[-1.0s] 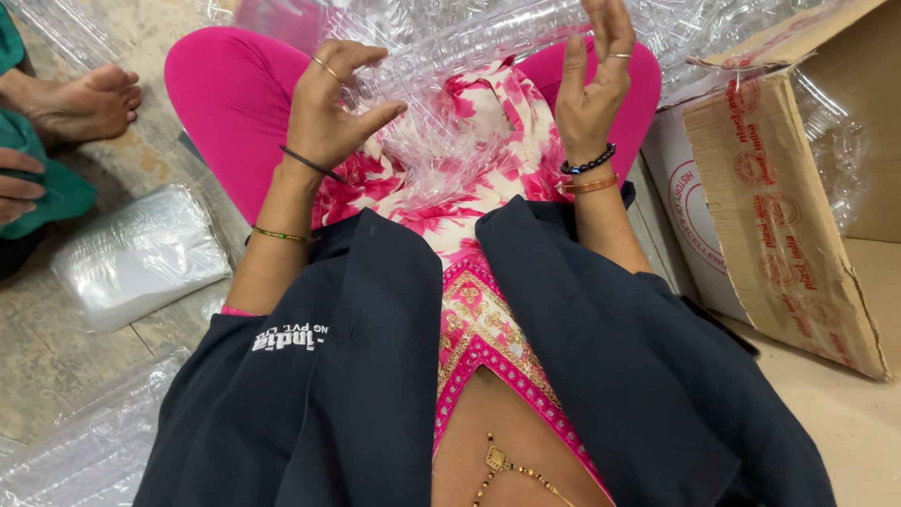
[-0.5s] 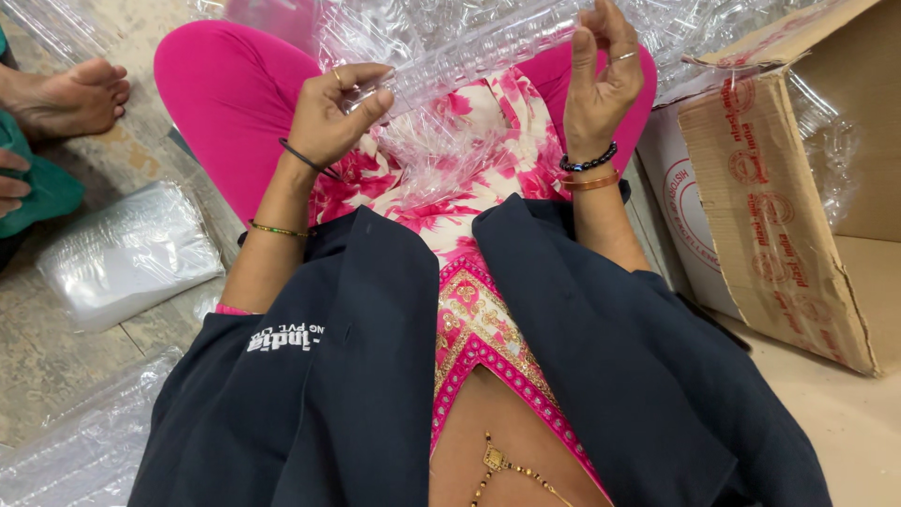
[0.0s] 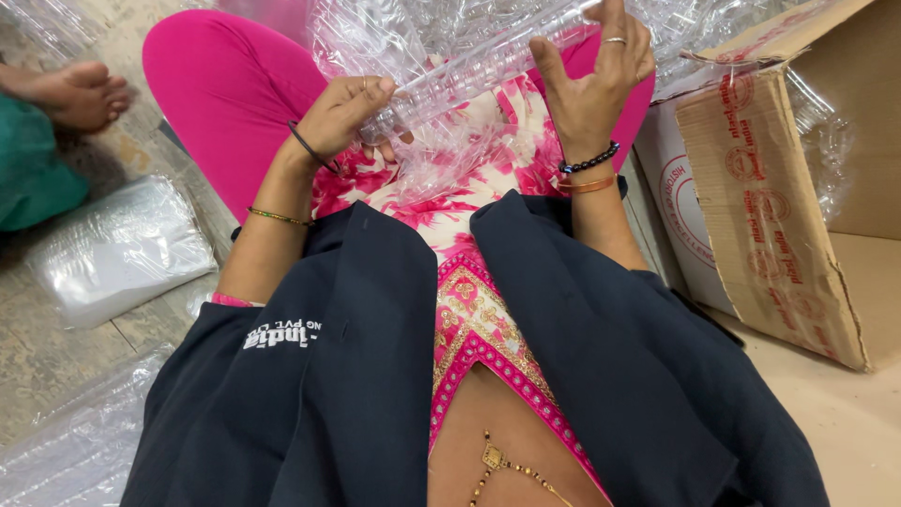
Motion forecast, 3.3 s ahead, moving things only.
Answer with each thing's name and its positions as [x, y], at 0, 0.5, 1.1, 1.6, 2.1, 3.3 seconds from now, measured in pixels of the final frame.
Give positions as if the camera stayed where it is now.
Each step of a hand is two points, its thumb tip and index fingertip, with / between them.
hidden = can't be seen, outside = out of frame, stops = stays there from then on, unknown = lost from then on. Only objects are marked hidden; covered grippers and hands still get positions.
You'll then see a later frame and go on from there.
long clear plastic tube: [481, 68] [486, 58] [470, 36] [513, 8] [633, 66] [455, 89]
left hand: [387, 85]/[400, 111] [403, 82]/[418, 117] [400, 51]/[427, 31] [460, 72]/[420, 0] unknown
right hand: [536, 43]/outside [517, 56]/outside [509, 73]/outside [473, 52]/[470, 11] [582, 98]/[627, 72] [511, 155]/[508, 137]

